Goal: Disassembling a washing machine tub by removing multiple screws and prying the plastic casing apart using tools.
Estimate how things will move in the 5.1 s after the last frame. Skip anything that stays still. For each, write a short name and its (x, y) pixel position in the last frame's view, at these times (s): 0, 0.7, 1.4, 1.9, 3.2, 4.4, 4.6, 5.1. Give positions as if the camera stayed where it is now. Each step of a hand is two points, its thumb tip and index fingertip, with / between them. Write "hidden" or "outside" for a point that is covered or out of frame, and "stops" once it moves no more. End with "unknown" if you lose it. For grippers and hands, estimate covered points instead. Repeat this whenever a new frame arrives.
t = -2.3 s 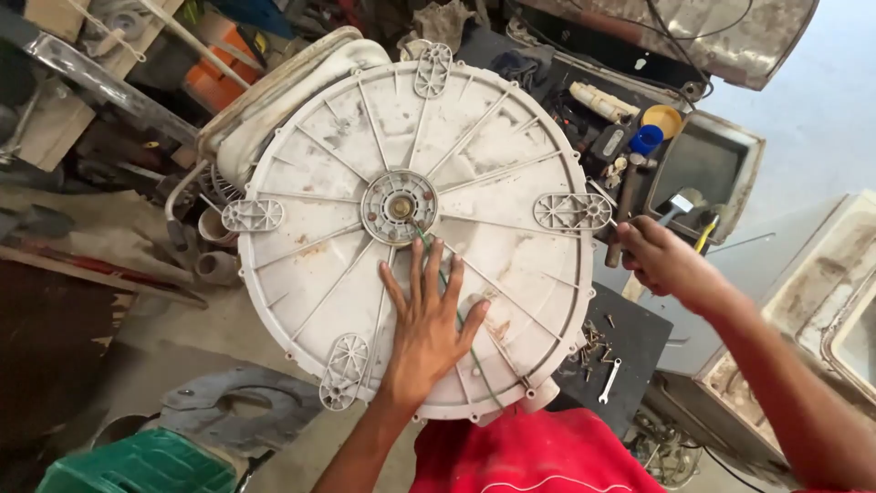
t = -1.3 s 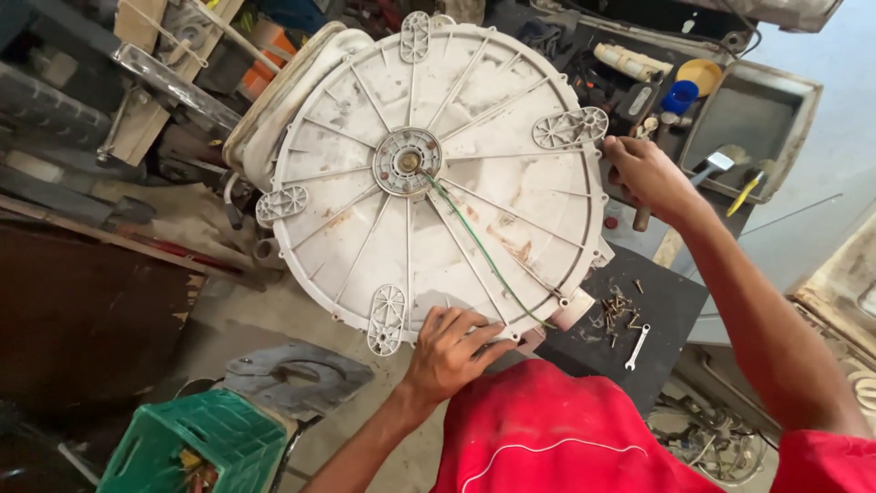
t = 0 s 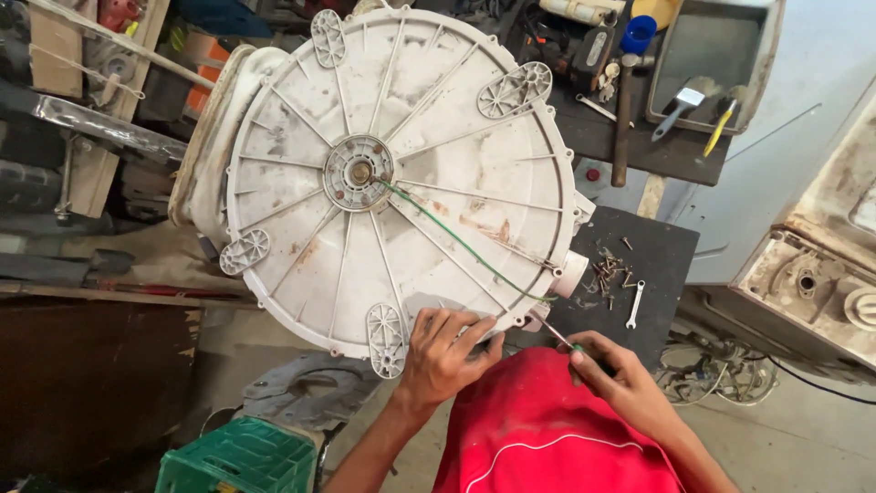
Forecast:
left hand: (495, 330)/(494, 316) (499, 337)/(495, 319) (495, 334)/(490, 317) (500, 339)/(496, 323) (507, 337)/(499, 319) (510, 332)/(496, 316) (510, 329)/(498, 316) (520, 323)/(504, 284)
right hand: (575, 357)/(561, 352) (574, 359)/(559, 360) (574, 356)/(561, 321) (565, 357)/(551, 332) (563, 333)/(570, 357) (554, 347)/(566, 366) (552, 353)/(561, 368) (555, 359)/(575, 367)

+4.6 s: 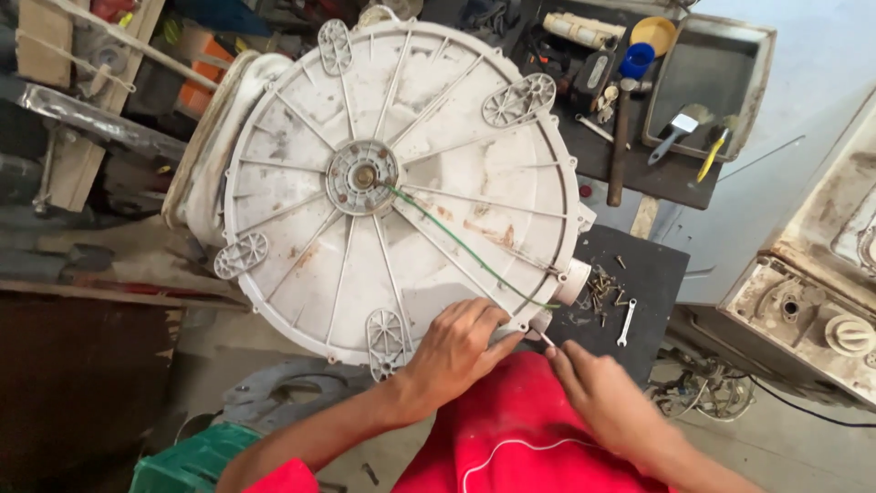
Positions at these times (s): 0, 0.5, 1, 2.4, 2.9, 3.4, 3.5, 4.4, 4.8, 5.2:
white plastic washing machine tub: (382, 189) (382, 189) (391, 189) (362, 202) (353, 200) (304, 228) (304, 228) (262, 214) (268, 218) (278, 209)
green-handled screwdriver: (558, 352) (566, 354) (617, 342) hidden (301, 384) (248, 408) (229, 391) (187, 370) (197, 379) (216, 387)
left hand: (515, 337)/(503, 324) (524, 332)/(509, 292) (544, 325)/(539, 285) (173, 279)/(170, 266) (173, 272)/(161, 251) (173, 196)/(166, 162) (185, 205)/(186, 171) (149, 261)/(147, 246) (149, 287)/(157, 279) (165, 304)/(173, 300)
right hand: (555, 362)/(563, 377) (560, 368)/(579, 376) (600, 359)/(599, 361) unknown

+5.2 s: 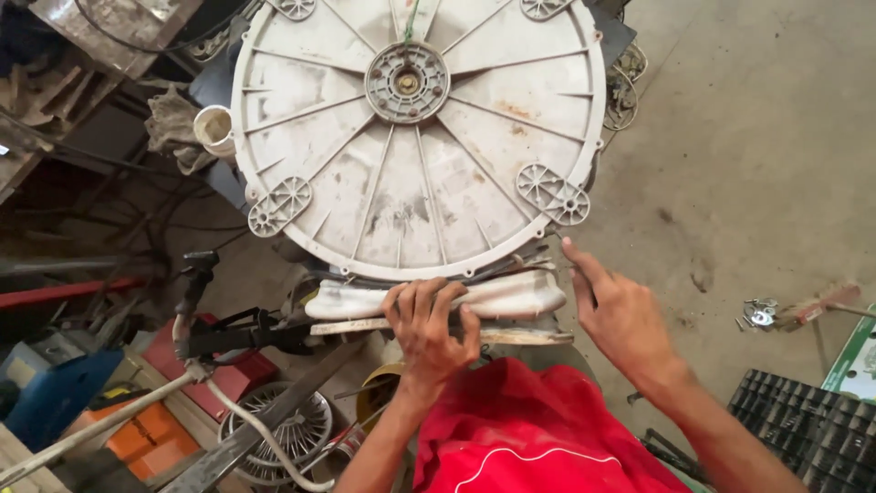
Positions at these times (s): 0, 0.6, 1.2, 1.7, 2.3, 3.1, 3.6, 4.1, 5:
green-handled screwdriver: (574, 267) (572, 269) (583, 254) (567, 249) (574, 270) (564, 241) (585, 245) stops
left hand: (468, 303)/(468, 285) (465, 302)/(468, 293) (468, 301)/(471, 293) (470, 301)/(475, 291) (467, 298)/(469, 299) (478, 296)/(482, 301) (484, 297)/(488, 302) (495, 275)/(487, 275) (559, 229)/(547, 189)
right hand: (575, 276)/(567, 254) (571, 275)/(557, 251) (586, 256)/(567, 237) (570, 259)/(562, 244) (569, 280)/(564, 264) (565, 262)/(555, 243) (590, 251)/(575, 237) (593, 252)/(578, 238) (580, 258)/(587, 245)

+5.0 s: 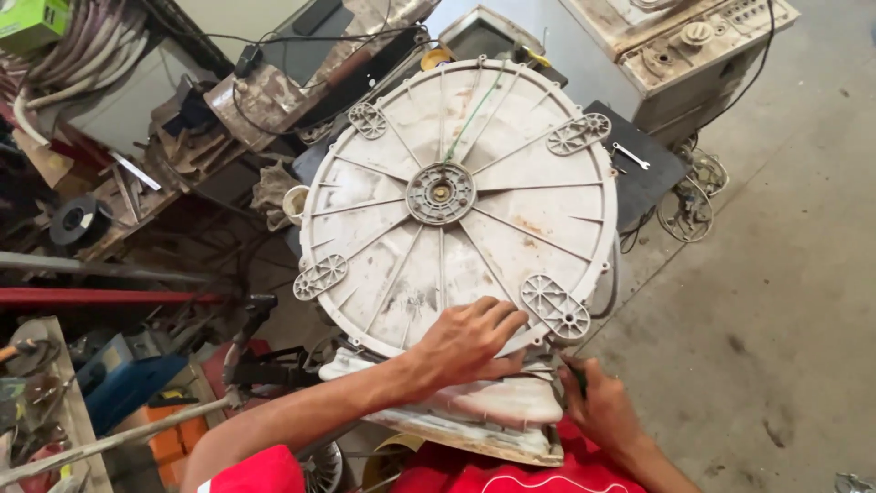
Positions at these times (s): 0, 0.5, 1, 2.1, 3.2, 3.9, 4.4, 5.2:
white plastic washing machine tub: (449, 216) (455, 223) (455, 223) (468, 225) (478, 230) (449, 245) (448, 239) (444, 247)
green-handled screwdriver: (575, 373) (568, 365) (575, 359) (437, 358) (430, 409) (464, 422) (448, 424) (426, 428)
left hand: (524, 350)/(520, 311) (380, 310)/(375, 302) (312, 316)/(308, 306) (344, 351)/(342, 339) (388, 391)/(394, 366) (386, 390)/(389, 388) (400, 395)/(400, 395) (392, 398)/(405, 382)
right hand: (563, 380)/(572, 369) (567, 371)/(562, 365) (581, 367)/(576, 357) (425, 373)/(433, 354) (431, 412)/(414, 387) (455, 435)/(464, 405) (443, 437)/(443, 403) (426, 436)/(423, 404)

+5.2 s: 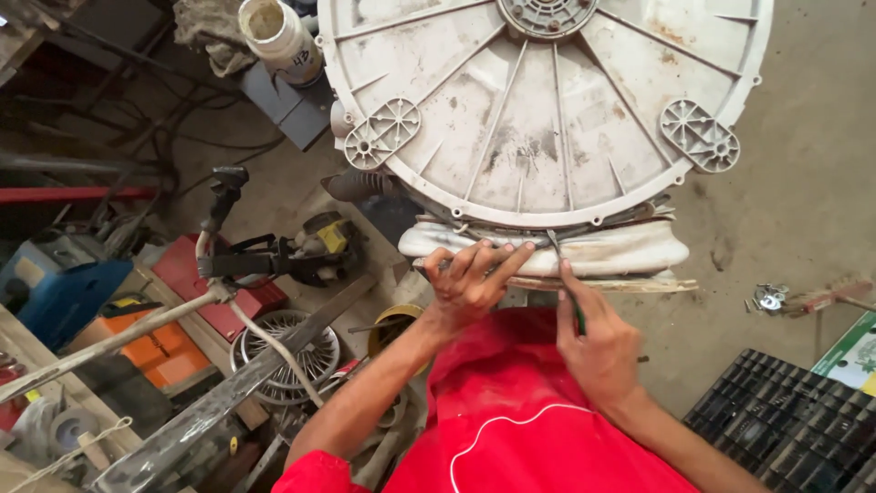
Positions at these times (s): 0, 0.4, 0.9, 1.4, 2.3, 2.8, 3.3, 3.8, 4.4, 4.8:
white plastic washing machine tub: (542, 58) (537, 59) (533, 48) (532, 42) (535, 36) (529, 34) (539, 33) (539, 24) stops
green-handled screwdriver: (571, 290) (572, 288) (617, 277) (594, 271) (616, 266) (604, 263) (607, 272) (610, 253) (669, 264) (630, 237)
left hand: (501, 266)/(528, 243) (505, 271)/(530, 241) (498, 267)/(523, 234) (500, 261)/(529, 235) (509, 268)/(533, 233) (507, 258)/(541, 234) (513, 286)/(524, 232) (483, 238)/(491, 208) (415, 183)/(363, 144) (369, 185)/(352, 163)
right hand: (568, 299)/(565, 264) (567, 291)/(564, 264) (612, 290)/(609, 252) (593, 275)/(592, 251) (610, 274)/(605, 235) (619, 263)/(597, 241) (619, 269)/(602, 234) (611, 269)/(614, 222) (656, 272)/(649, 226) (636, 254)/(622, 231)

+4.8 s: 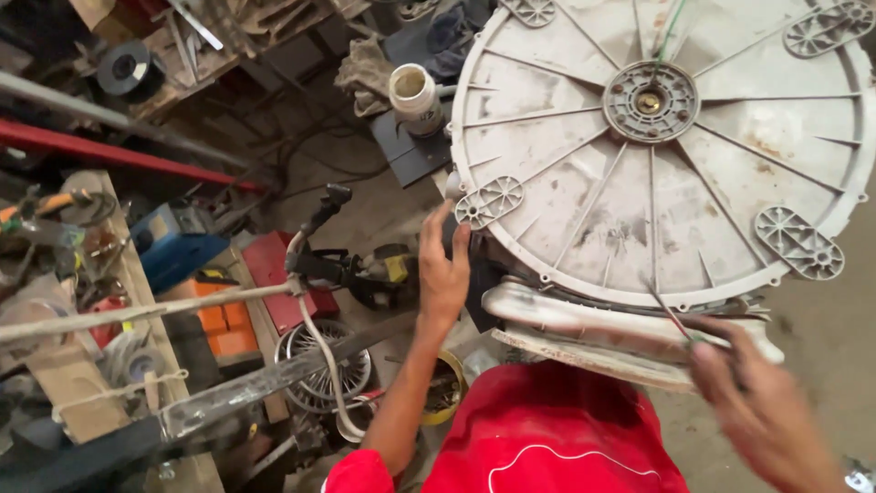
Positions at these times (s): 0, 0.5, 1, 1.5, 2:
white plastic washing machine tub: (653, 134) (653, 134) (653, 134) (686, 114) (670, 110)
green-handled screwdriver: (695, 342) (500, 285) (474, 252) (476, 208) (467, 217)
left hand: (468, 230)/(455, 207) (499, 272)/(513, 281) (468, 251)/(487, 270) (474, 208)/(482, 224) (472, 213)/(469, 241)
right hand: (699, 361)/(688, 334) (500, 315)/(513, 276) (725, 278)/(717, 243) (846, 113)/(838, 109) outside

